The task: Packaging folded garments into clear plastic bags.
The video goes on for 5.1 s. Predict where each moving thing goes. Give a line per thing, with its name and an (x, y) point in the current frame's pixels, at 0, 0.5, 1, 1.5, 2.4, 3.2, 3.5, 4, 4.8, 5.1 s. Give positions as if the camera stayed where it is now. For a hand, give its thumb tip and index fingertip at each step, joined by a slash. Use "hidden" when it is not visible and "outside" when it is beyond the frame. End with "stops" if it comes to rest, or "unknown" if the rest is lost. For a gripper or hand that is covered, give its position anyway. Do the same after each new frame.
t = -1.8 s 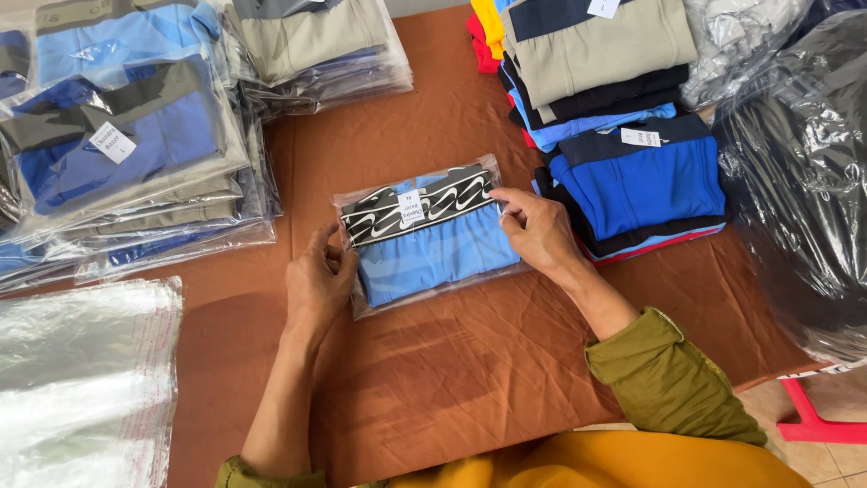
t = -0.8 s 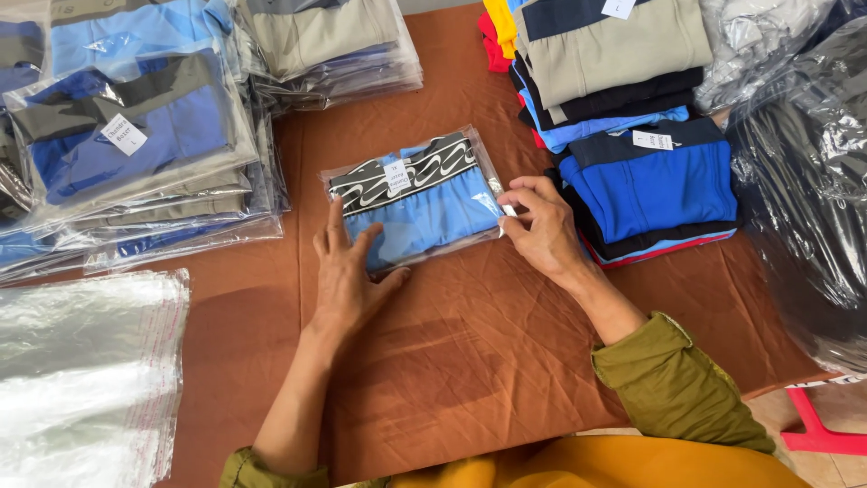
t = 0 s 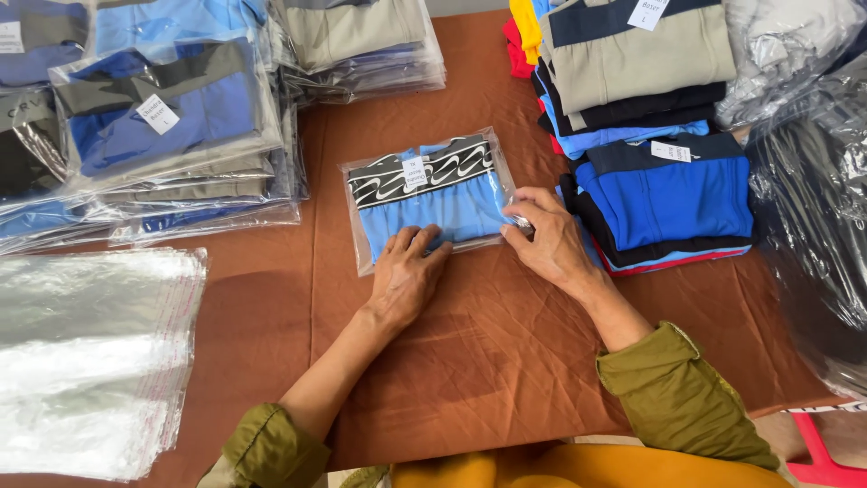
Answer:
bagged light blue boxers with patterned waistband: (428, 198) (399, 149) (381, 133) stops
clear plastic bag: hidden hidden hidden hidden (99, 356) (446, 276) (447, 246) (433, 240) (452, 235) (468, 223)
left hand: (443, 252)/(447, 249) (410, 192)/(410, 192) (387, 180)/(386, 177) (384, 230)/(378, 190) (138, 317)/(136, 309) (520, 324)/(518, 314) (518, 325)/(517, 315) (502, 316)/(503, 303) (506, 306)/(498, 291) (426, 250)/(420, 232)
right hand: (508, 228)/(505, 212) (510, 219)/(512, 197) (508, 223)/(509, 204) (508, 229)/(508, 212) (507, 227)/(506, 208) (518, 198)/(509, 197) (511, 219)/(515, 198) (516, 220)/(520, 210) (519, 220)/(524, 223) (542, 194)/(541, 199)

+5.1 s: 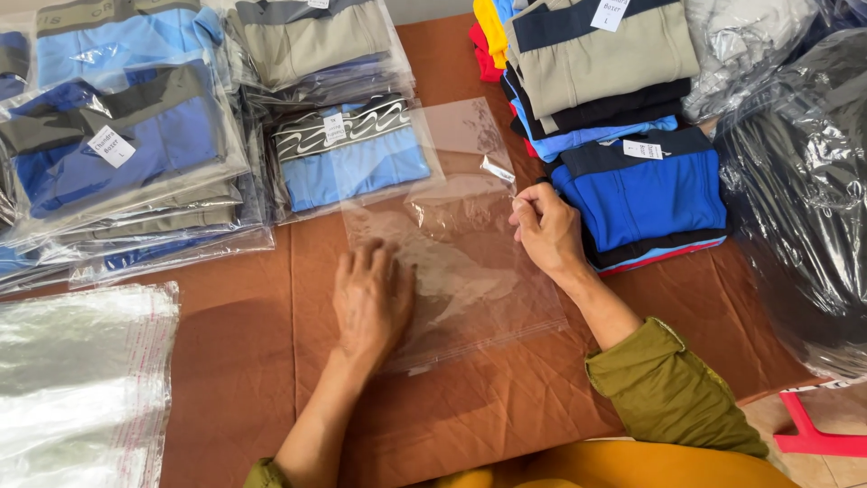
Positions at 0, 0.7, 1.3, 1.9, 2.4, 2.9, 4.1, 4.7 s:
clear plastic bag: (447, 236) (435, 227) (434, 215) (436, 214) (433, 215) (399, 232) stops
royal blue boxers with dark waistband: (641, 187) (641, 187) (641, 187) (649, 186) (536, 211) (501, 234) (463, 253) (460, 252)
left hand: (407, 268)/(399, 250) (390, 261)/(359, 246) (448, 292)/(429, 263) (450, 293)/(429, 265) (460, 301)/(446, 276) (471, 338)/(468, 303) (428, 274)/(433, 307) (419, 273)/(424, 290)
right hand: (519, 201)/(519, 206) (511, 226)/(499, 187) (513, 206)/(515, 185) (581, 188)/(583, 169) (477, 255)/(464, 240) (471, 256)/(464, 242) (512, 232)/(514, 188) (512, 227)/(526, 190)

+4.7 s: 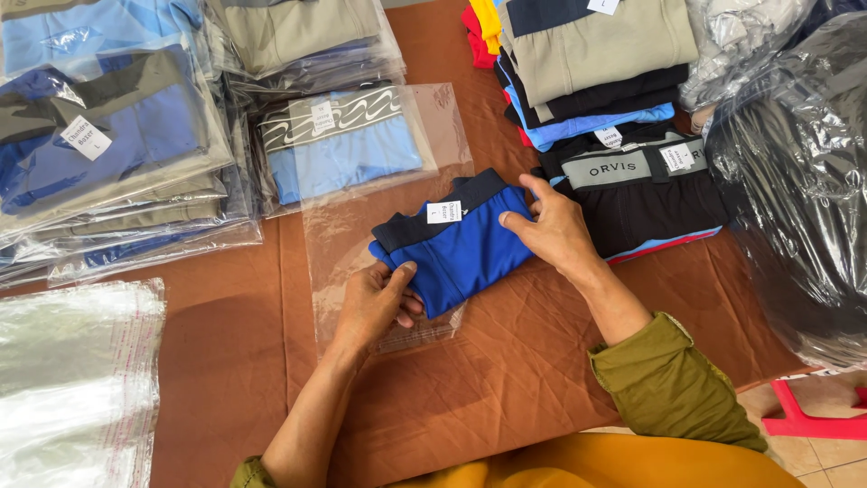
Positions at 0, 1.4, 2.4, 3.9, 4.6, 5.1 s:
royal blue boxers with dark waistband: (454, 244) (436, 237) (438, 248) (471, 205) (482, 196) (480, 196)
left hand: (412, 266)/(417, 283) (437, 268)/(452, 277) (427, 302)/(398, 210) (402, 252)/(361, 227) (446, 300)/(433, 288) (439, 284)/(433, 289)
right hand: (506, 218)/(521, 179) (458, 262)/(444, 215) (462, 265)/(458, 246) (489, 222)/(507, 235) (498, 210)/(510, 218) (497, 211)/(512, 229)

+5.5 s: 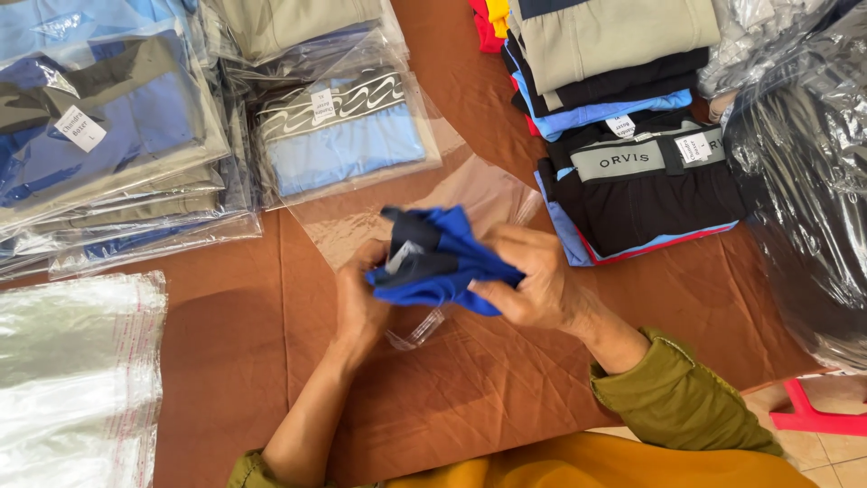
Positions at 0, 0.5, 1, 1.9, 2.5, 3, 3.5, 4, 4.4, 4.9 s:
clear plastic bag: (396, 210) (377, 181) (393, 168) (398, 193) (389, 216) (402, 230) (416, 243) (420, 244) (415, 236) (406, 228)
royal blue boxers with dark waistband: (436, 260) (442, 264) (448, 248) (442, 225) (386, 211) (374, 198) (390, 202) (397, 201) (387, 195) (369, 196)
left hand: (403, 252)/(406, 258) (379, 232)/(387, 236) (417, 260)/(420, 251) (531, 357)/(530, 340) (506, 347)/(517, 336) (498, 337)/(492, 316) (507, 343)/(480, 257) (513, 359)/(491, 268) (518, 357)/(483, 264) (503, 348)/(474, 260)
right hand: (466, 274)/(475, 266) (475, 278)/(474, 268) (468, 267)/(473, 261) (456, 246)/(471, 196) (417, 228)/(420, 222) (392, 247)/(410, 163) (407, 256)/(402, 194) (423, 283)/(393, 228) (384, 269)/(363, 215) (402, 259)/(378, 214)

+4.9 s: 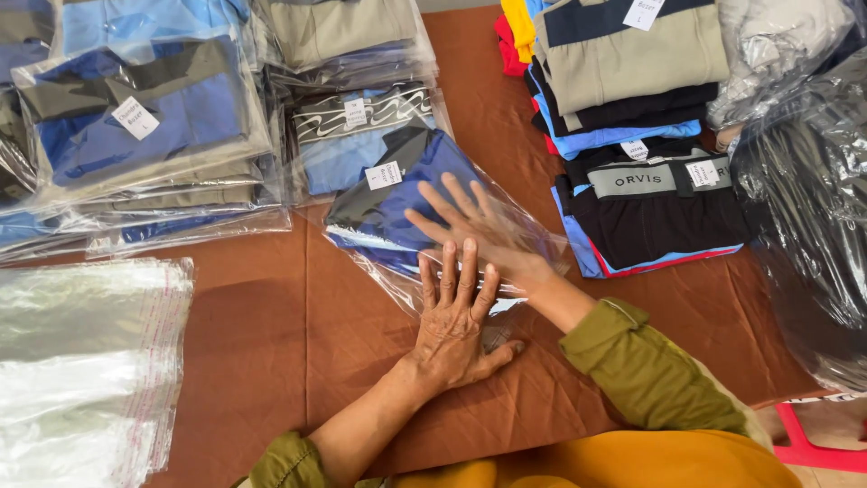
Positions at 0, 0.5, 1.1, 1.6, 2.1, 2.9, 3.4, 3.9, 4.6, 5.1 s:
clear plastic bag: (433, 230) (423, 225) (426, 227) (423, 236) (426, 240) (454, 291) (454, 305) (458, 298) (457, 292) (449, 295)
royal blue boxers with dark waistband: (404, 197) (376, 188) (381, 180) (387, 182) (390, 183) (440, 220) (447, 234) stops
left hand: (519, 350)/(499, 262) (516, 346)/(504, 264) (475, 269)/(413, 201) (375, 228)/(317, 189) (366, 243)/(323, 184) (371, 236)/(337, 197) (354, 195)/(343, 192) (352, 187)/(359, 189) (349, 199)/(355, 198) (366, 222)/(365, 228)
right hand: (426, 260)/(407, 215) (412, 236)/(383, 210) (478, 343)/(478, 296) (510, 195)/(510, 175) (501, 208)/(501, 204) (514, 217)/(519, 224) (522, 171)/(513, 173) (518, 153)/(511, 156) (518, 172)/(512, 174) (526, 211)/(519, 211)

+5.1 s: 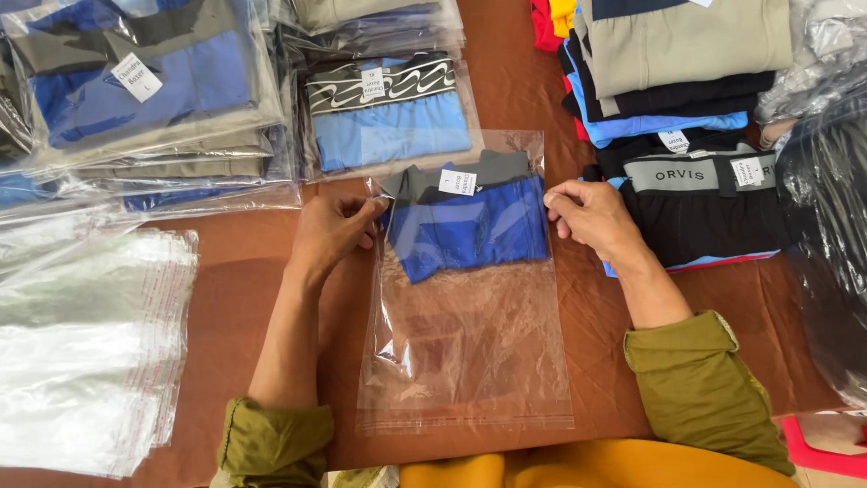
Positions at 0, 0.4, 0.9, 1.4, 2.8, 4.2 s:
clear plastic bag: (463, 285) (467, 280) (469, 284) (464, 261) (461, 283) (456, 225)
royal blue boxers with dark waistband: (466, 214) (462, 211) (463, 214) (460, 193) (462, 238) (456, 146)
left hand: (381, 204)/(379, 209) (364, 207)/(368, 204) (397, 261)/(380, 270) (397, 214)/(399, 215) (377, 263)/(378, 198) (381, 210)/(384, 208)
right hand: (551, 201)/(543, 200) (545, 196)/(539, 202) (544, 227)/(545, 236) (541, 197)/(535, 206) (580, 214)/(551, 183) (547, 198)/(541, 198)

